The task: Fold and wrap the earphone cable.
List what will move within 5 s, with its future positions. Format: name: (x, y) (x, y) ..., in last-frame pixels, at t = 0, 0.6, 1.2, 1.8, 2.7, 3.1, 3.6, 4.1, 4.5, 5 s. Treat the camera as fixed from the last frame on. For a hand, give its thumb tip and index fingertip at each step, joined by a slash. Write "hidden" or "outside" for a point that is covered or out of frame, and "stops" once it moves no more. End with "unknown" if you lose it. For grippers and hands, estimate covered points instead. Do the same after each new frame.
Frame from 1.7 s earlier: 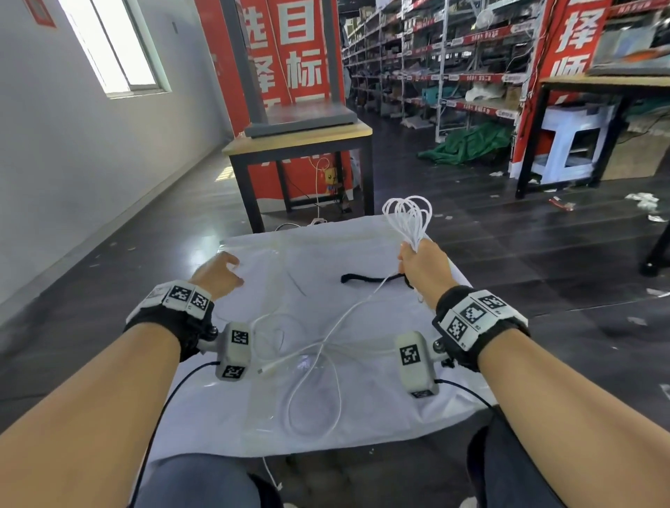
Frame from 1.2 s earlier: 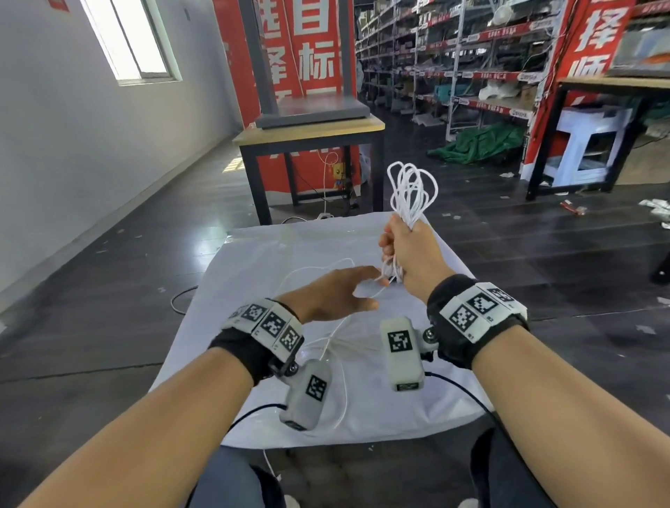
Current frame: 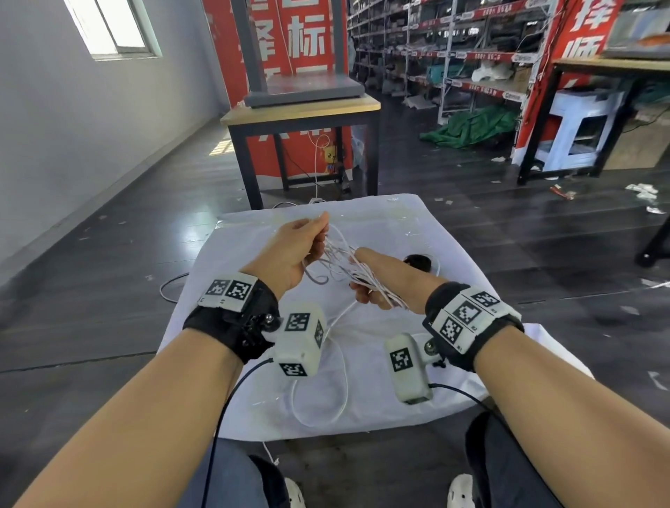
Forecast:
white cable: (349, 264) (347, 255) (345, 244) (351, 247) (340, 255) (404, 221) (387, 238) (355, 264) stops
left hand: (329, 214)/(328, 229) (327, 217)/(328, 232) (317, 213)/(319, 221) (310, 220)/(327, 226) (306, 220)/(317, 222) (372, 279)/(385, 276) (367, 266)/(373, 273) (339, 231)/(344, 238) (332, 230)/(331, 243) (326, 225)/(329, 237)
right hand: (348, 249)/(349, 285) (335, 270)/(353, 281) (342, 255)/(342, 271) (345, 258)/(347, 277) (336, 267)/(341, 284) (393, 223)/(389, 239) (379, 247)/(384, 263) (353, 242)/(356, 289) (349, 267)/(358, 289) (337, 274)/(342, 288)

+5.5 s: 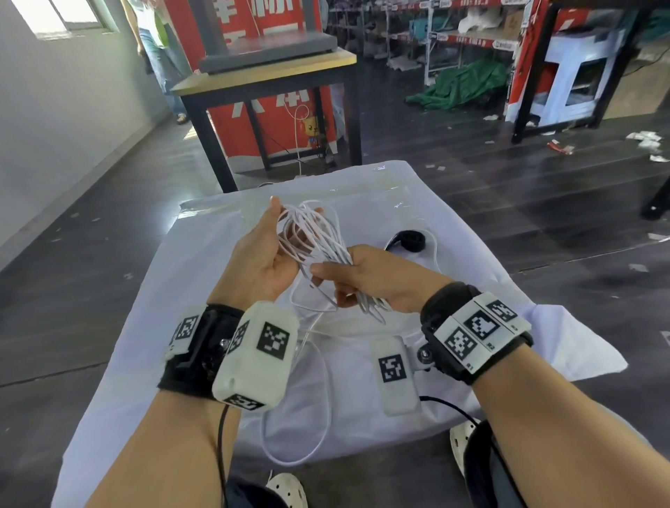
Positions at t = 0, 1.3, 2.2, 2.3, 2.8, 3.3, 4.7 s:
white cable: (326, 244) (329, 257) (384, 186) (394, 181) (447, 163) (361, 227) (383, 211)
left hand: (282, 202)/(300, 213) (302, 216)/(304, 208) (313, 195)/(325, 195) (341, 213)/(360, 221) (340, 258)/(345, 265) (295, 203)/(312, 206) (262, 233)/(264, 240)
right hand: (312, 268)/(315, 287) (317, 295)/(336, 300) (360, 197)/(363, 214) (371, 188)/(372, 209) (421, 176)/(417, 183) (348, 238)/(371, 270) (373, 188)/(371, 211)

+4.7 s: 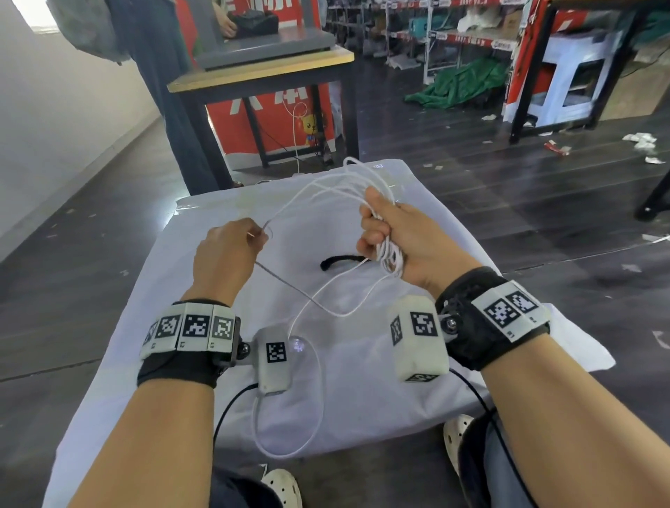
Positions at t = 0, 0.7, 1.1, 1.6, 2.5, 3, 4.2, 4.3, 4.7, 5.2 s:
white cable: (377, 209) (374, 211) (357, 212) (341, 232) (339, 223) (331, 210) (441, 177) (458, 171) (407, 186) (350, 237)
left hand: (257, 231)/(259, 238) (285, 228)/(292, 229) (313, 211)/(321, 208) (304, 208)/(308, 192) (307, 208)/(313, 186) (297, 196)/(302, 176) (374, 287)/(379, 286) (363, 284)/(368, 284) (307, 199)/(328, 209) (292, 186)/(314, 187)
right hand: (366, 186)/(364, 209) (370, 195)/(367, 216) (345, 204)/(345, 228) (329, 256)/(329, 263) (335, 254)/(348, 250) (329, 236)/(337, 249) (430, 167)/(417, 200) (441, 167)/(428, 200) (389, 198)/(393, 225) (341, 232)/(357, 274)

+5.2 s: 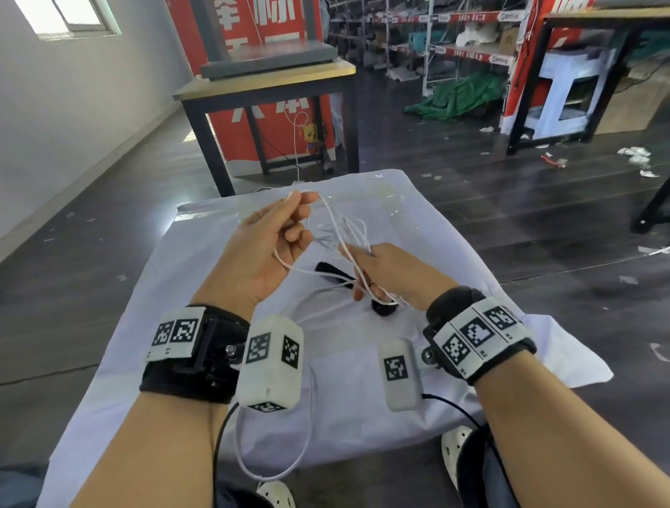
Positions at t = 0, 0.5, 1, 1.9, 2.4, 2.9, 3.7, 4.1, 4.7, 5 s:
white cable: (351, 246) (335, 256) (392, 214) (378, 216) (367, 225) (347, 236) (380, 221) (360, 241) (349, 235) (357, 224)
black strap roll: (381, 304) (381, 304) (372, 300) (291, 264) stops
left hand: (294, 196)/(316, 197) (273, 208)/(294, 211) (321, 257)/(337, 256) (257, 232)/(253, 229) (278, 176)/(313, 198) (280, 200)/(293, 204) (299, 213)/(314, 219) (280, 187)/(300, 185) (261, 206)/(279, 211) (298, 213)/(317, 221)
right hand: (341, 242)/(357, 283) (321, 269)/(350, 292) (381, 223)/(391, 247) (367, 226)/(375, 248) (358, 235)/(367, 257) (342, 241)/(346, 273) (368, 232)/(363, 238) (351, 254)/(351, 265) (343, 242)/(352, 264) (345, 233)/(350, 250)

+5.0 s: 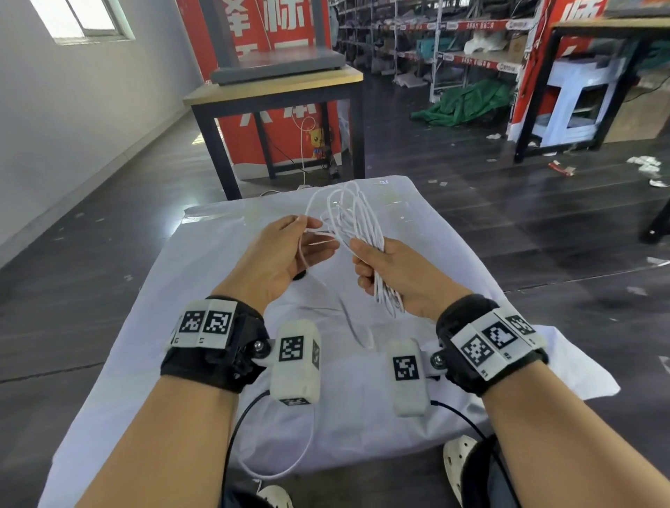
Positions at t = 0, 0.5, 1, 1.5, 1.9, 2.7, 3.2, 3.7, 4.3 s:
white cable: (361, 230) (339, 249) (399, 208) (447, 194) (367, 230) (362, 241) (384, 228) (352, 240) (339, 255)
left hand: (302, 219)/(322, 227) (301, 212)/(309, 212) (327, 233)/(341, 228) (364, 287)/(375, 294) (323, 201)/(332, 214) (354, 236)/(369, 255) (306, 217)/(315, 210) (297, 205)/(300, 190) (295, 213)/(297, 204)
right hand: (350, 239)/(354, 257) (325, 281)/(338, 296) (380, 213)/(380, 230) (419, 200)/(414, 217) (359, 225)/(367, 265) (346, 253)/(338, 260) (366, 238)/(373, 247) (333, 251)/(326, 250) (324, 270)/(331, 282)

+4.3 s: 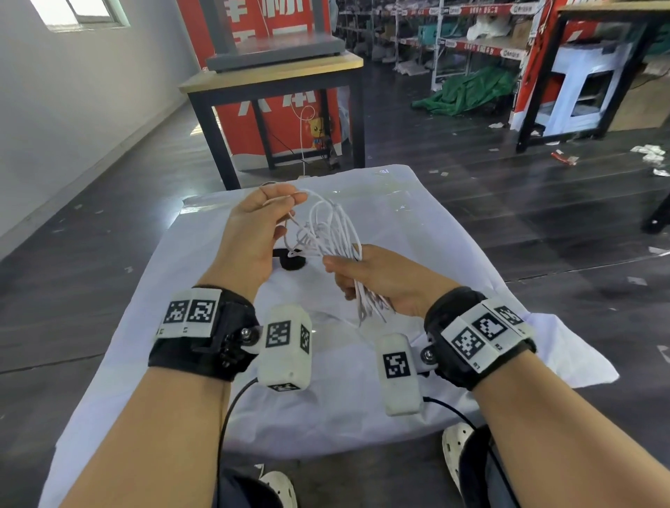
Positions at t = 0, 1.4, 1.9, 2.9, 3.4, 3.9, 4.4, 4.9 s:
white cable: (339, 243) (360, 246) (346, 252) (350, 243) (345, 245) (346, 250) (342, 256) (336, 263)
left hand: (294, 201)/(296, 192) (348, 239)/(341, 235) (301, 209)/(300, 213) (329, 230)/(329, 222) (324, 221)/(327, 217) (321, 216)/(323, 209) (316, 211)/(314, 208) (313, 221)/(318, 217)
right hand: (323, 259)/(330, 270) (333, 256)/(344, 273) (336, 257)/(346, 282) (342, 245)/(345, 275) (354, 240)/(346, 265) (351, 239)/(340, 253) (333, 241)/(328, 260) (317, 291)/(325, 303)

